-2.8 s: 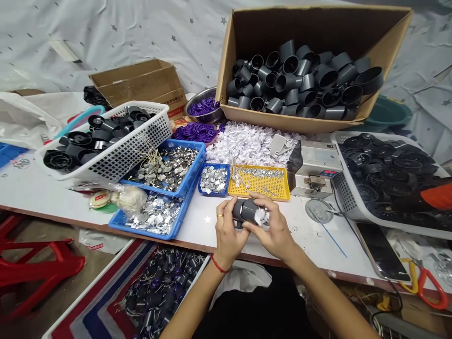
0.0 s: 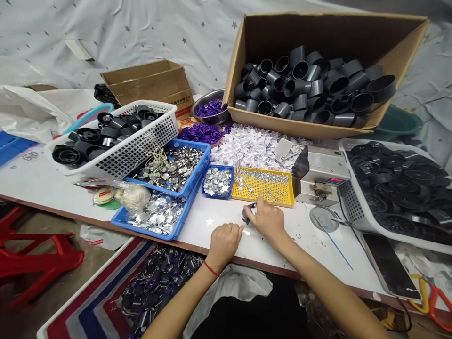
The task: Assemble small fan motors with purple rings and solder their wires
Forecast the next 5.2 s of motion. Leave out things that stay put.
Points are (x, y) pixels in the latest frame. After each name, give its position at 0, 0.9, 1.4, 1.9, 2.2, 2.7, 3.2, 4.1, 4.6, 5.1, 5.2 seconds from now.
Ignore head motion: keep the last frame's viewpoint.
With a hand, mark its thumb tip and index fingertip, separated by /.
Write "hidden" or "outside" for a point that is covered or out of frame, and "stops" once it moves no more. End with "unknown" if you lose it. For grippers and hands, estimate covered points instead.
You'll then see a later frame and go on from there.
dark cylinder with white fan blades: hidden (279, 228) (266, 238) (260, 233) (269, 228) (310, 228) (310, 224) (309, 211) (281, 201) stops
dark round fan housing: hidden hidden hidden hidden hidden hidden (269, 99) (253, 216) stops
left hand: (243, 230)/(239, 234) (281, 235)/(283, 219) (283, 270)/(274, 221) (272, 244)/(269, 225) (271, 238)/(268, 235) (289, 157)/(281, 155) (276, 108)/(268, 96) (254, 224)/(252, 204) (261, 228)/(256, 203) stops
right hand: (247, 206)/(255, 208) (276, 229)/(276, 223) (271, 247)/(261, 226) (262, 242)/(255, 229) (273, 227)/(264, 214) (305, 231)/(297, 219) unknown

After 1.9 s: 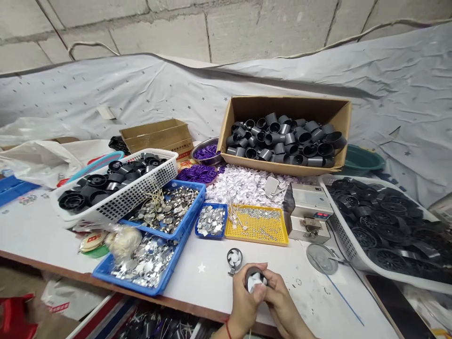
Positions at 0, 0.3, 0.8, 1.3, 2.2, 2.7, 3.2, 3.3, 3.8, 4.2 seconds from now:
dark cylinder with white fan blades: (255, 280) (265, 272) (307, 272) (302, 266) (290, 251) (266, 242) (266, 243) (266, 241) (259, 249) (262, 256)
dark round fan housing: hidden hidden hidden (255, 150) (247, 258) (249, 263) (248, 261) (247, 260) (242, 257) (243, 257)
left hand: (266, 292)/(264, 270) (267, 285)/(265, 283) (276, 197)/(270, 195) (261, 157)/(254, 148) (248, 268)/(244, 245) (255, 272)/(248, 244) (253, 270)/(247, 244) (253, 270)/(246, 244) (259, 270)/(242, 241) (242, 260)/(248, 243)
right hand: (256, 289)/(251, 275) (267, 271)/(259, 256) (301, 276)/(294, 262) unknown

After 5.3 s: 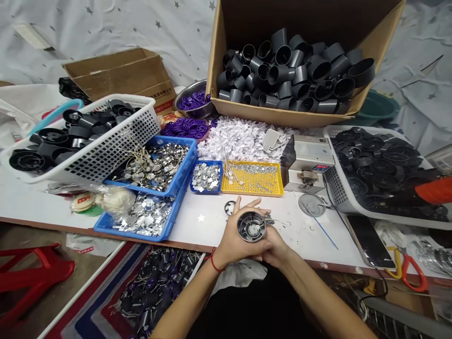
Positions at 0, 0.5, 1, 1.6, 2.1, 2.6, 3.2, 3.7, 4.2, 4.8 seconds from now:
dark round fan housing: (230, 208) (230, 208) (230, 208) (230, 208) (230, 208) (230, 208) (230, 208) (230, 208) (230, 208) (259, 217)
dark round fan housing: (251, 227) (251, 228) hidden hidden (247, 218) stops
black round fan grille: hidden hidden hidden hidden hidden hidden (272, 215) (268, 226) (285, 227) (263, 216)
left hand: (277, 248)/(267, 218) (276, 247)/(269, 219) (252, 235)/(249, 244) (248, 209)/(249, 197) (248, 217)/(249, 201) (254, 217)/(257, 208) (272, 228)/(264, 224) (260, 218)/(263, 227) (263, 229)/(257, 208) (264, 227)/(260, 213)
right hand: (248, 220)/(249, 233) (248, 222)/(249, 237) (256, 213)/(264, 219) (331, 169)/(324, 163) (354, 158)/(360, 150) unknown

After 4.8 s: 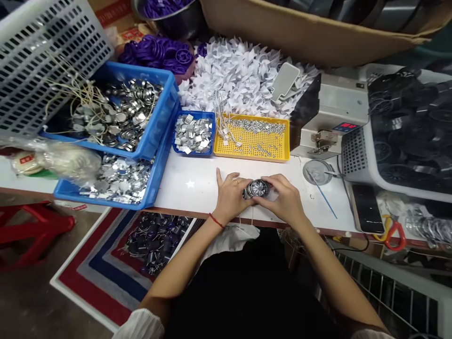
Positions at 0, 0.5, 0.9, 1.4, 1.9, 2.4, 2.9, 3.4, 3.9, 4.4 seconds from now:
dark round fan housing: (257, 190) (257, 188) (257, 186) (257, 186) (257, 186) hidden hidden hidden hidden (266, 189)
dark round fan housing: (240, 190) (240, 190) (240, 190) (240, 190) (240, 193) (238, 199) (237, 197) (239, 195) (238, 194) (221, 193)
black round fan grille: hidden hidden hidden hidden (283, 182) (251, 198) (245, 194) (245, 194) (241, 193) (221, 191)
left hand: (257, 198)/(254, 182) (256, 196)/(254, 179) (252, 192)/(249, 167) (242, 184)/(245, 171) (253, 194)/(258, 184) (246, 198)/(243, 207) (241, 203)/(238, 186) (245, 204)/(239, 184) (246, 204)/(238, 182) (233, 203)/(227, 182)
right hand: (254, 196)/(259, 179) (248, 195)/(254, 182) (394, 105)/(395, 99) (399, 120)/(409, 114) (297, 190)/(287, 169) (252, 220)/(251, 182) (240, 203)/(242, 185) (238, 201)/(239, 185) (239, 201)/(239, 185) (256, 198)/(260, 179)

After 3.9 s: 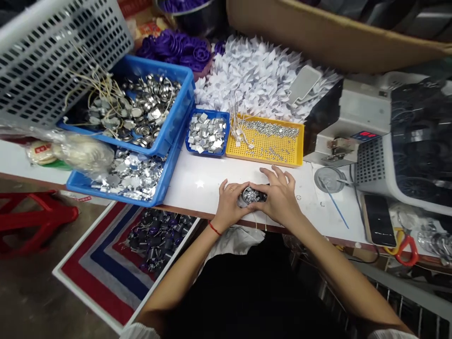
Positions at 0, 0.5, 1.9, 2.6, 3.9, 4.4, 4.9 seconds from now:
dark round fan housing: hidden (281, 193) (262, 191) (262, 191) (261, 201) (256, 207) (267, 194)
dark round fan housing: (249, 196) (233, 194) (242, 201) (243, 201) (243, 201) (243, 206) (247, 198)
black round fan grille: hidden (280, 191) (262, 189) (262, 189) (261, 199) (256, 204) (267, 192)
black round fan grille: (251, 195) (231, 191) (242, 199) (242, 199) (242, 199) (243, 205) (247, 196)
silver star-shaped plate: hidden hidden hidden hidden hidden (219, 192) (257, 213)
left hand: (257, 206)/(250, 183) (247, 205)/(241, 183) (243, 206)/(238, 201) (240, 214)/(241, 203) (134, 190)/(127, 186) (209, 192)/(215, 184) (266, 228)/(261, 198)
right hand: (251, 203)/(252, 186) (269, 201)/(274, 182) (240, 223)/(246, 198) (249, 212)/(248, 207) (268, 200)/(262, 190) (244, 221)/(251, 194) (264, 234)/(258, 220)

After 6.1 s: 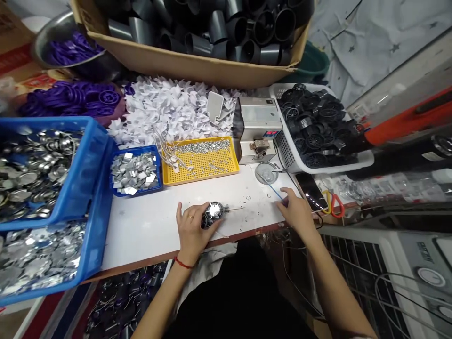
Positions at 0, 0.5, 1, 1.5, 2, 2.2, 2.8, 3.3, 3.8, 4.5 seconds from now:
thin blue stick: (276, 193) (289, 176) (297, 172) (256, 208) (238, 212) (231, 211) (235, 208) (250, 197) (236, 227) (216, 233)
left hand: (220, 217)/(211, 204) (220, 216)/(210, 202) (221, 218)/(210, 201) (224, 219)/(214, 205) (225, 220)/(216, 206) (225, 220)/(216, 206) (226, 220)/(217, 205) (225, 223)/(213, 205) (214, 233)/(200, 219) (213, 233)/(199, 220)
right hand: (276, 197)/(281, 189) (278, 177)/(273, 182) (300, 170)/(293, 171) (269, 204)/(259, 208) (242, 211)/(236, 217) (229, 211)/(231, 217) (237, 207)/(237, 214) (261, 189)/(255, 198) (244, 226)/(234, 229) (216, 238)/(218, 242)

